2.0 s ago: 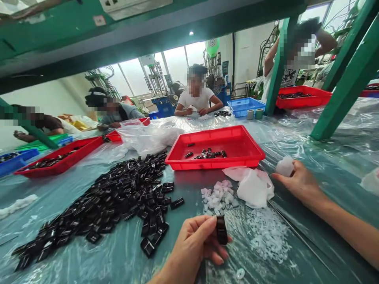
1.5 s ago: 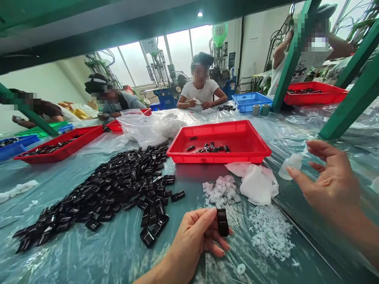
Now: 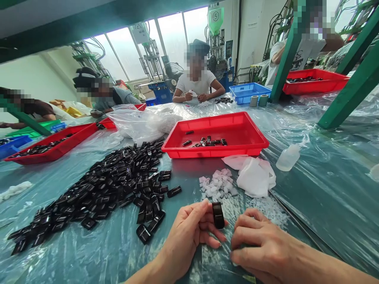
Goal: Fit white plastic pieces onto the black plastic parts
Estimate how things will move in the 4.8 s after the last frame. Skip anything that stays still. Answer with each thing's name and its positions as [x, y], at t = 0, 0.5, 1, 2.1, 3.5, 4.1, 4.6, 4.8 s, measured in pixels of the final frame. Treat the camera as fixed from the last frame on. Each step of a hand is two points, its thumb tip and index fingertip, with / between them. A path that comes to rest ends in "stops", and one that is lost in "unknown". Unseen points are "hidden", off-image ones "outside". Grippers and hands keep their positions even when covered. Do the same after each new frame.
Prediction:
black plastic part: [218, 215] [218, 214] [219, 216] [234, 237] [235, 241] [229, 232] [235, 237] [236, 239]
round white plastic piece: [237, 261] [237, 260] hidden [241, 219] hidden hidden hidden hidden
left hand: [212, 200]/[224, 214] [212, 201]/[223, 215] [212, 203]/[223, 218] [244, 244]/[242, 242] [246, 251]/[242, 256] [240, 235]/[235, 237] [246, 243]/[241, 244] [245, 247]/[242, 246]
right hand: [242, 253]/[248, 277] [247, 249]/[247, 273] [247, 249]/[239, 268] [243, 219]/[239, 224] [241, 236]/[231, 249] [241, 214]/[237, 223] [242, 219]/[244, 230] [243, 228]/[246, 238]

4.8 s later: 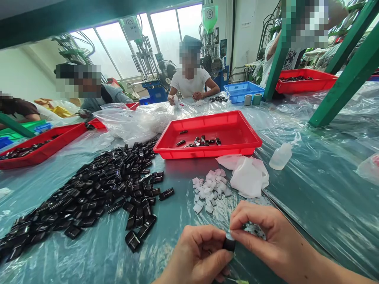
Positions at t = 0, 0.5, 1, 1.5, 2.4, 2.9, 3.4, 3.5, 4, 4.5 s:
black plastic part: [229, 245] [227, 242] [226, 242] [221, 241] [224, 234] [228, 237] [200, 193] [198, 170] hidden hidden
black plastic part: [166, 193] [166, 193] [166, 193] [166, 193] [166, 193] [166, 193] [166, 193] [166, 193] [166, 193] [185, 203]
left hand: [238, 253]/[235, 251] [235, 251]/[232, 253] [234, 249]/[234, 254] [228, 239]/[223, 215] [233, 253]/[230, 223] [236, 253]/[233, 226] [210, 189]/[203, 183] [206, 169]/[201, 164] [183, 171]/[184, 170] [188, 200]/[192, 207]
right hand: [236, 232]/[239, 243] [238, 237]/[234, 244] [236, 235]/[229, 243] [244, 215]/[239, 228] [241, 253]/[216, 220] [237, 245]/[222, 232] [237, 247]/[216, 216] [236, 247]/[215, 220] [236, 241]/[221, 234] [236, 238]/[222, 230]

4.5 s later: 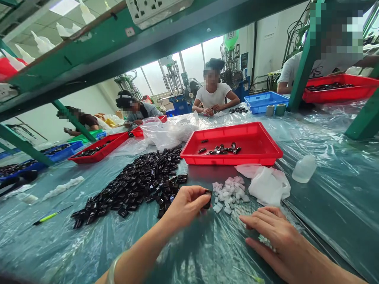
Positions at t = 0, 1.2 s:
black plastic part: [207, 200] [228, 217]
left hand: [210, 195]/[213, 203] [229, 205]/[231, 215]
right hand: [253, 234]/[239, 224] [260, 257]/[262, 276]

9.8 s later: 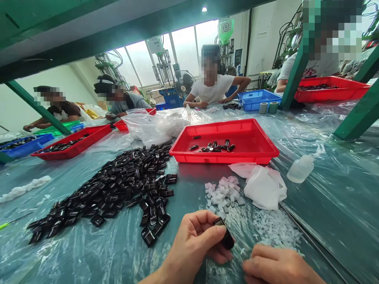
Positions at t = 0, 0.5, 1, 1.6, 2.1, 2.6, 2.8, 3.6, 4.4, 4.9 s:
translucent squeeze bottle: [300, 169] [300, 169] [300, 167] [265, 215] [262, 229] [265, 232] [266, 233] [263, 232] [262, 232] [264, 236]
black plastic part: [224, 234] [225, 234] [228, 239] [241, 255] [245, 260] [244, 260] [244, 260] [246, 264] [248, 267] [248, 268]
left hand: [229, 225]/[227, 235] [238, 240]/[232, 241] [246, 249]/[233, 246] [256, 274]/[248, 263] [261, 283]/[251, 281] outside/[254, 279] [258, 282]/[254, 277] outside/[248, 283] outside outside

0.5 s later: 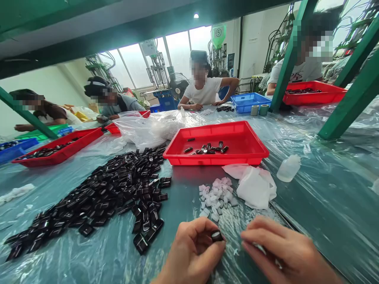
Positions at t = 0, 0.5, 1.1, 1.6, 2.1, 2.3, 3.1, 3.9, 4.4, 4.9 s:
translucent squeeze bottle: [288, 168] [288, 167] [254, 216] [251, 230] [254, 233] stops
black plastic part: [217, 237] [220, 242] [232, 257] [236, 262] [235, 262] [235, 262] [237, 265] stops
left hand: [229, 242]/[223, 244] [236, 251]/[225, 248] [246, 275]/[239, 265] outside/[242, 283] outside/[245, 280] [248, 283]/[245, 279] outside outside outside outside
right hand: [250, 239]/[242, 243] [281, 165]/[277, 162] [268, 210]/[242, 207] [267, 227]/[239, 222] [262, 231]/[240, 225] [274, 240]/[240, 226] [261, 225]/[242, 225] [263, 228]/[241, 225] [263, 233]/[241, 230] [267, 230]/[241, 226]

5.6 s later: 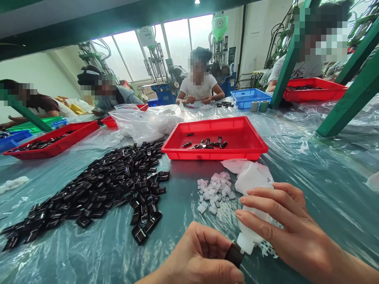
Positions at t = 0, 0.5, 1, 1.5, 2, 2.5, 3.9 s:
translucent squeeze bottle: [253, 226] [272, 173] [284, 167] stops
black plastic part: [235, 256] [231, 251] [221, 232] [222, 230] [224, 235] [223, 235] [214, 236]
left hand: [248, 278]/[241, 275] [245, 271]/[239, 259] [229, 226]/[230, 235] [229, 229]/[229, 230] [227, 221]/[232, 240] [227, 223]/[231, 238] [233, 239]/[236, 252]
right hand: [265, 222]/[241, 219] [267, 177]/[268, 164] [274, 166]/[289, 147] [237, 205]/[227, 204] [238, 202]/[233, 203] [239, 200]/[234, 207] [231, 234]/[222, 241]

